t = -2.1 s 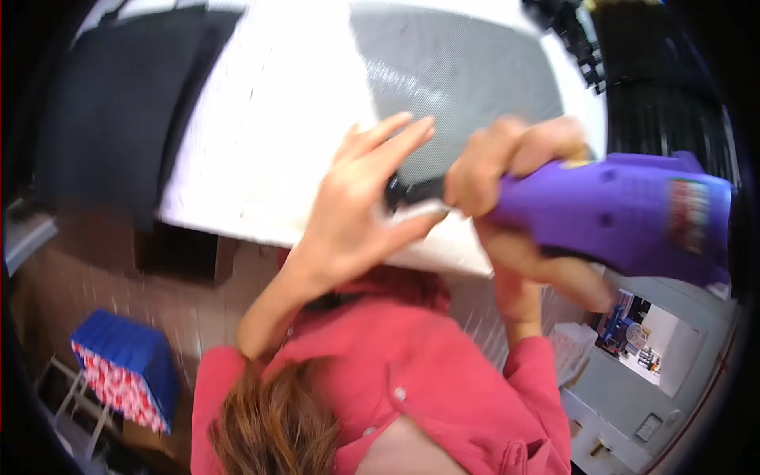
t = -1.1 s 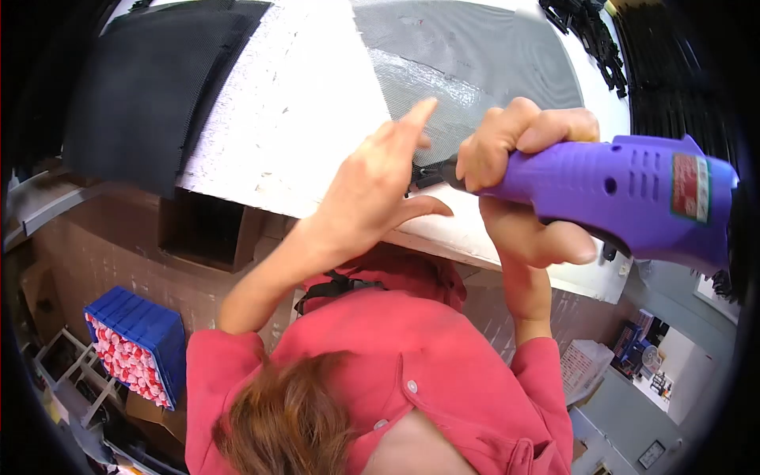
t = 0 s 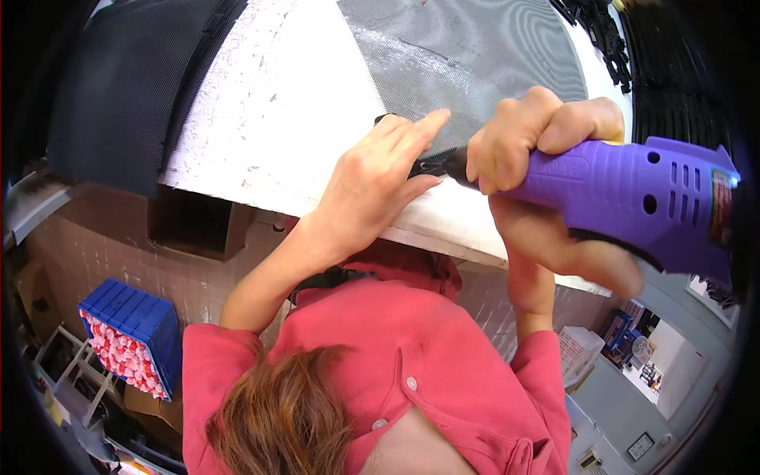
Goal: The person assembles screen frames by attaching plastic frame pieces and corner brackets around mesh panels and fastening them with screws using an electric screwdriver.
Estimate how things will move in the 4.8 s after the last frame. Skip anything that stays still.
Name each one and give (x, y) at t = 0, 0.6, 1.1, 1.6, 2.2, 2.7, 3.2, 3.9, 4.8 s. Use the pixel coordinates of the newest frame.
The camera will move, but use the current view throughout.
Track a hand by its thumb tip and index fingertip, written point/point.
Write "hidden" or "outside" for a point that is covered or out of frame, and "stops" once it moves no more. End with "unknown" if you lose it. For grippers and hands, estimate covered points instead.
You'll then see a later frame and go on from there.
purple electric screwdriver: (600, 192) (615, 216) (666, 278) (649, 296) (611, 281) (609, 291) (622, 252) (569, 164) (570, 170)
black L-shaped corner bracket: (416, 167) (436, 162) (407, 166) stops
gray mesh panel: (469, 57) (469, 57) (469, 57) (469, 57) (469, 57) (469, 57) (469, 57) (469, 78) (479, 76)
small silver screw: hidden hidden hidden (415, 215) (438, 223) (437, 225) (464, 190) (414, 149) (413, 160)
left hand: (429, 179)/(446, 112) (424, 175)/(432, 156) (367, 171)/(375, 132) (411, 215)/(425, 170) (436, 223)/(440, 155) (441, 230)/(443, 151) (423, 183)/(420, 124) (421, 183)/(416, 122) (422, 183)/(412, 95)
right hand: (600, 368)/(593, 179) (612, 358)/(609, 149) (673, 385)/(719, 281) (682, 352)/(690, 309) (614, 418)/(680, 235) (623, 434)/(680, 278) (639, 388)/(673, 239) (646, 351)/(615, 114) (659, 331)/(611, 116)

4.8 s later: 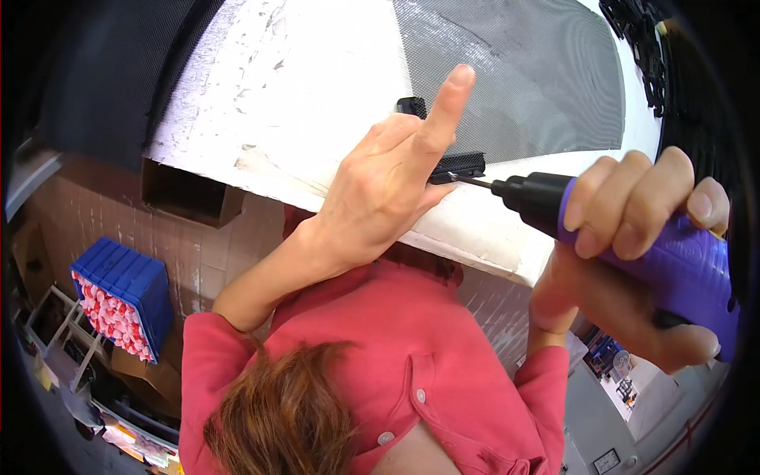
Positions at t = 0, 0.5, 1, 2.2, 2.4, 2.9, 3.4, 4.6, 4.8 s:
purple electric screwdriver: (635, 240) (618, 212) (610, 234) (667, 293) (662, 294) (648, 346) (641, 355) (657, 297) (641, 307)
black L-shaped corner bracket: (439, 170) (448, 165) (449, 159) (427, 118) stops
small silver screw: (452, 176) (443, 165) hidden hidden hidden (489, 222) (489, 233) (505, 214) (508, 220)
left hand: (445, 184)/(455, 85) (458, 174)/(477, 83) (443, 176)/(469, 79) (504, 114)/(505, 104) (537, 136)/(544, 131) (493, 219)/(488, 183) (496, 226)/(497, 190) (456, 200)/(494, 148) (487, 239)/(515, 212)
right hand: (657, 428)/(700, 206) (650, 422)/(678, 169) (622, 438)/(675, 214) (662, 397)/(714, 265) (648, 405)/(707, 270) (622, 473)/(711, 349) (614, 473)/(695, 369) (649, 422)/(692, 289) (635, 405)/(666, 290)

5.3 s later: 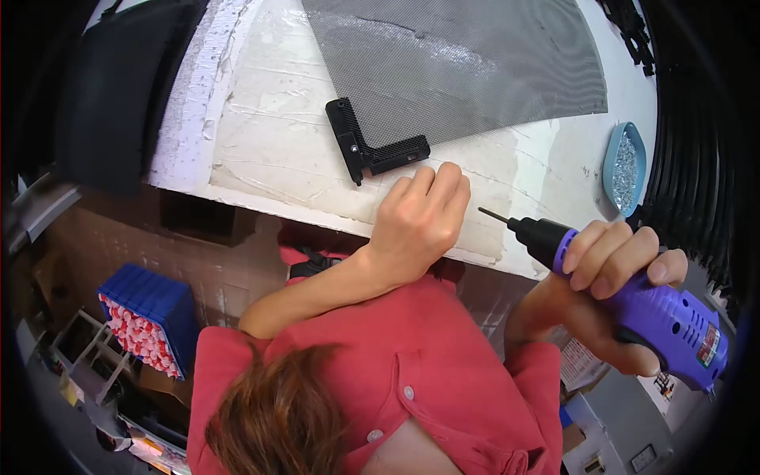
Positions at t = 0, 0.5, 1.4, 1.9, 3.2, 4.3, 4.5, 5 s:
purple electric screwdriver: (623, 294) (634, 333) (619, 282) (364, 147) (672, 345) (549, 233) (499, 205) (471, 189)
black L-shaped corner bracket: (359, 157) (359, 157) (374, 160) (377, 155) (359, 169) (359, 168) (349, 167) (350, 166)
gray mesh panel: (457, 59) (457, 59) (457, 56) (441, 57) (460, 63) (454, 73) (443, 69) (443, 69)
small silver screw: (457, 208) (469, 221) (413, 184) (269, 149) hidden hidden hidden hidden
left hand: (446, 199)/(451, 192) (466, 198)/(460, 224) (388, 178)/(369, 99) (382, 168)/(362, 89) (377, 188)/(366, 104) (394, 180)/(342, 80) (390, 181)/(336, 75) (386, 184)/(342, 77)
right hand: (620, 413)/(657, 274) (605, 464)/(667, 355) (598, 465)/(674, 294) outside/(283, 3) unknown

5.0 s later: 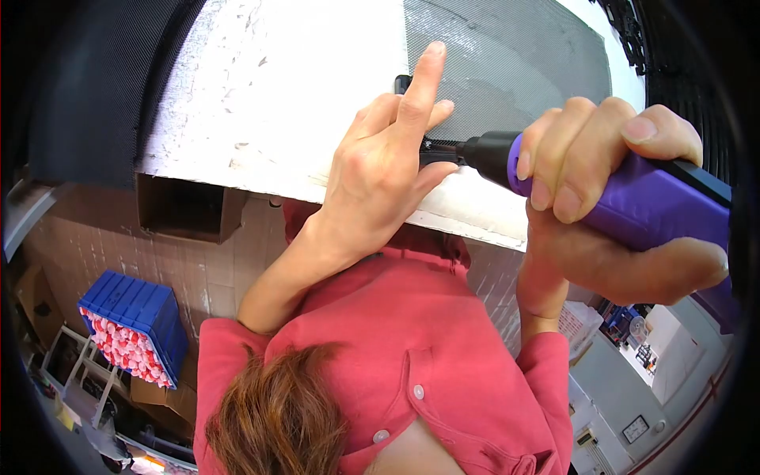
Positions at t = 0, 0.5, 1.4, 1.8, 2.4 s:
purple electric screwdriver: (617, 194) (609, 202) (725, 277) hidden (669, 220)
black L-shaped corner bracket: (429, 150) (429, 151) (455, 157) (502, 172) (433, 151)
right hand: (703, 306)/(659, 100) (680, 344)/(648, 55) (647, 290)/(600, 111) (547, 170)/(568, 124) (698, 380)/(677, 125)

